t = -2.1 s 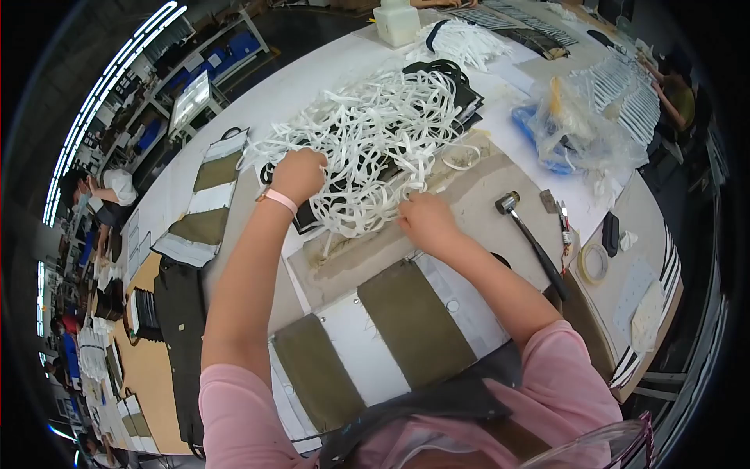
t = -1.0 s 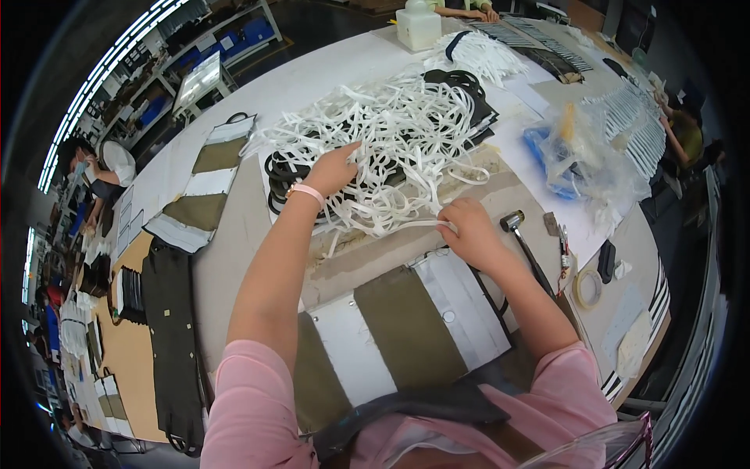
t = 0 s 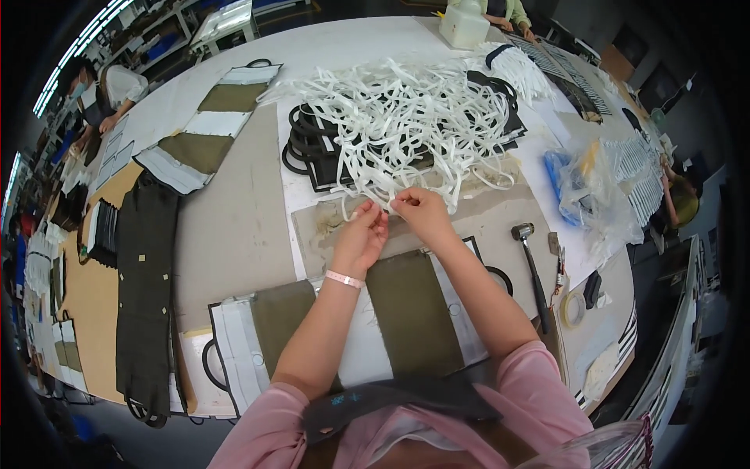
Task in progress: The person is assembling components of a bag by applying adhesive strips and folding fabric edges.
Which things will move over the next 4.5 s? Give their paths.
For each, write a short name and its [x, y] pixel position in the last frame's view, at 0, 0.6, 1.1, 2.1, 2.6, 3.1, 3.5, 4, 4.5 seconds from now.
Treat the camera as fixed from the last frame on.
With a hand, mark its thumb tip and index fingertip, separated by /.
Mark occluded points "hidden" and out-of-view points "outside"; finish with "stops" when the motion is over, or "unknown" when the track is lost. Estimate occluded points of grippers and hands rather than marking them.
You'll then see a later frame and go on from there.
tangled pile of white strips: [404, 123] [394, 120] [396, 123] [391, 118] [388, 120] [387, 120] [389, 127] stops
left hand: [374, 206]/[373, 201] [375, 198]/[374, 194] [379, 201]/[370, 190] [373, 194]/[369, 179] [346, 187]/[349, 188] [363, 187]/[368, 180] [334, 180]/[343, 177] [346, 204]/[342, 165] [358, 203]/[360, 188]
right hand: [392, 205]/[395, 206] [410, 186]/[409, 185] [408, 207]/[405, 199] [377, 189]/[380, 184] [381, 199]/[385, 196] [377, 200]/[379, 197] [375, 240]/[370, 235] [413, 238]/[414, 222] [410, 225]/[409, 217]

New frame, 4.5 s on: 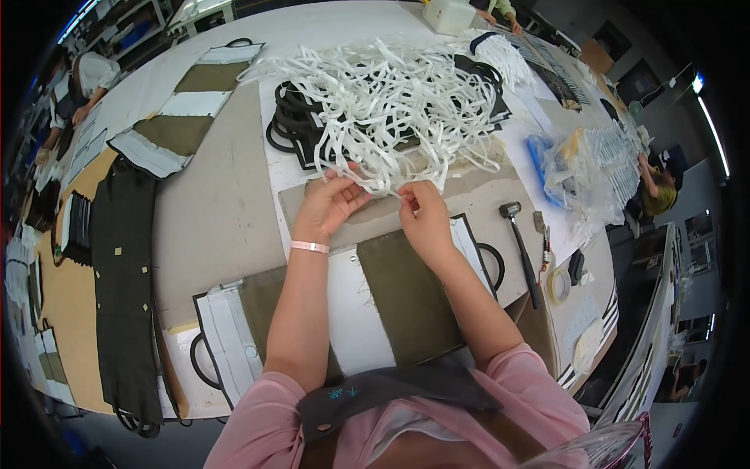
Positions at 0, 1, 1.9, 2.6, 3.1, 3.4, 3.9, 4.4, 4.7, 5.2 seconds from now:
white adhesive strip: hidden hidden [446, 226] [433, 262] [422, 265] [469, 221] [505, 193] [470, 200] [455, 209] [441, 208]
left hand: [350, 181]/[352, 166] [344, 168]/[349, 165] [322, 165]/[311, 132] [348, 227]/[364, 235] [394, 187]/[406, 176] [399, 197]/[409, 156] [405, 191]/[413, 156] [441, 182]/[430, 184] [429, 170]/[422, 178] [428, 182]/[424, 185]
right hand: [403, 203]/[403, 195] [417, 201]/[416, 196] [457, 232]/[456, 233] [448, 257]/[446, 253] [442, 274]/[440, 271] [497, 232]/[495, 232] [555, 198]/[554, 200] [495, 223]/[492, 225] [492, 205]/[491, 208] [454, 216]/[450, 217]

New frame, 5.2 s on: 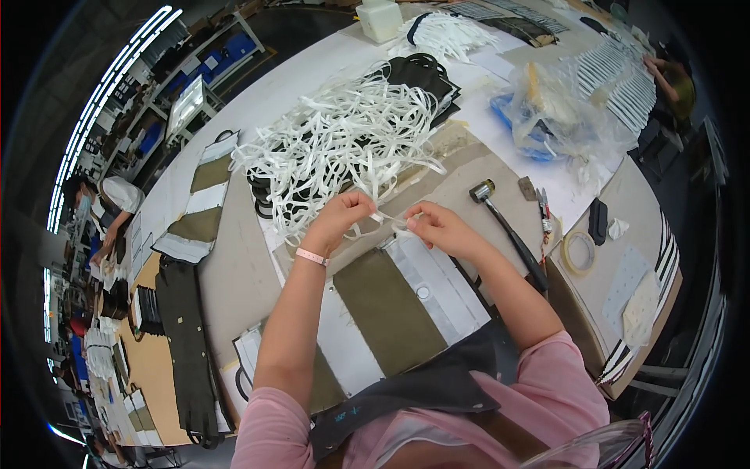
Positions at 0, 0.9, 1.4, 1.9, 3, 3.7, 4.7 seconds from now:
white adhesive strip: [395, 222] [407, 236] [377, 251] [390, 237] [371, 238] [376, 246] [373, 236]
left hand: [371, 205]/[372, 208] [367, 223]/[368, 219] [362, 218]/[361, 212] [363, 216]/[358, 213] [342, 215]/[346, 211] [350, 219]/[353, 213] [353, 208]/[350, 201]
right hand: [411, 224]/[410, 226] [377, 220]/[375, 225] [374, 206]/[365, 202] [372, 215]/[370, 209] [366, 208]/[361, 204] [366, 212]/[365, 210] [356, 212]/[362, 221]

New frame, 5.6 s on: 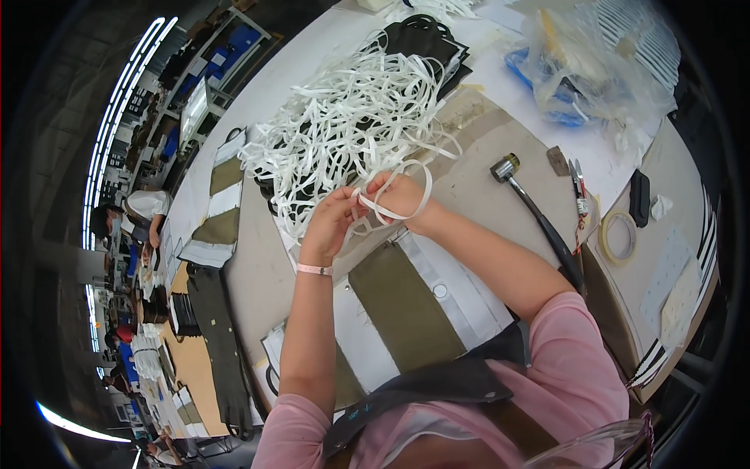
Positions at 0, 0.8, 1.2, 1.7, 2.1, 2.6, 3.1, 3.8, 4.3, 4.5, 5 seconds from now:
white adhesive strip: [396, 216] [326, 211] [333, 208] [340, 208] [313, 194] [317, 201] [340, 182] [386, 181] [496, 123] [482, 135] hidden
left hand: [353, 196]/[360, 194] [316, 177]/[324, 184] [328, 185]/[338, 191] [344, 195]/[353, 197] [315, 186]/[322, 187] [328, 177]/[334, 192] [305, 191]/[313, 213] [354, 198]/[333, 209] [302, 170]/[304, 177] [304, 122]/[298, 114] [361, 145]/[359, 125]
right hand: [358, 197]/[365, 199] [399, 166]/[400, 161] [383, 171]/[382, 165] [363, 198]/[366, 197] [389, 152]/[392, 154] [359, 179]/[351, 171] [398, 134]/[400, 132] [386, 200]/[376, 183] [495, 100]/[482, 113] [495, 108]/[470, 133] unknown

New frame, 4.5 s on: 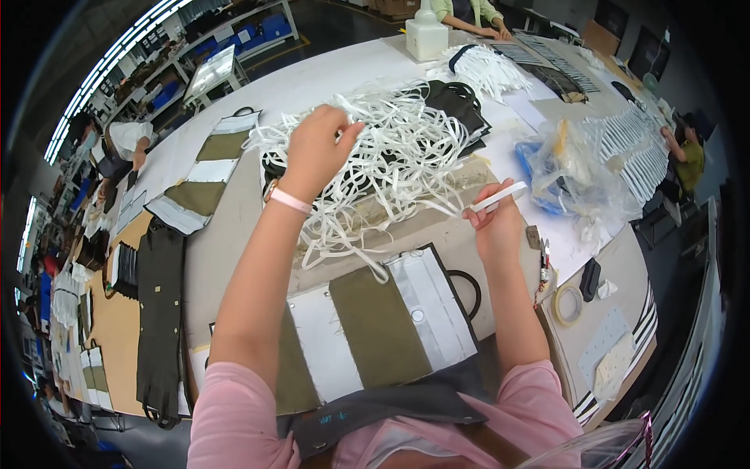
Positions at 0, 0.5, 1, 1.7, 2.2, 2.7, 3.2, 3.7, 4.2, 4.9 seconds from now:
white adhesive strip: [492, 199] [671, 282] [452, 365] [318, 314] [338, 332] [292, 338] [281, 324] [283, 323] [281, 324] [290, 323]
left hand: [356, 131]/[350, 121] [370, 172]/[374, 155] [419, 278]/[436, 238] [245, 339]/[245, 338] [260, 357]/[264, 352] [250, 356]/[252, 353] [237, 344]/[236, 339] [240, 341]/[237, 337] [240, 359]/[236, 345] [264, 364]/[248, 337]
right hand: [509, 183]/[484, 195] [701, 357]/[673, 357] [432, 344]/[443, 335] [407, 291]/[411, 293] [447, 301]/[449, 293] [277, 351]/[265, 340] [285, 334]/[261, 333] stops

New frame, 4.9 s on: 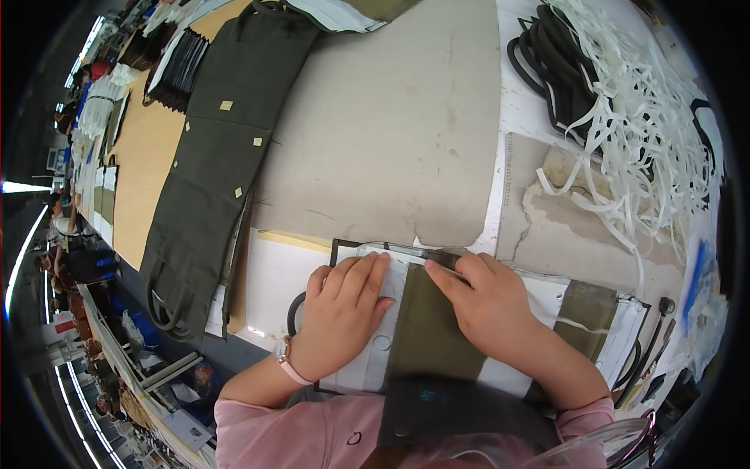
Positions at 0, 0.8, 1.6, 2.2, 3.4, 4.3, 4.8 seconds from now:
white adhesive strip: [475, 276] [492, 278] [503, 280] [514, 284] [536, 281] [550, 285] [551, 282]
left hand: [385, 304]/[383, 256] [414, 327]/[405, 262] [399, 319]/[403, 259] [437, 329]/[451, 260] unknown
right hand: [458, 292]/[429, 265] [488, 300]/[468, 272] [533, 303]/[517, 284] [558, 315]/[546, 294] [578, 288]/[586, 294] [586, 291]/[595, 299] [611, 303]/[615, 306]

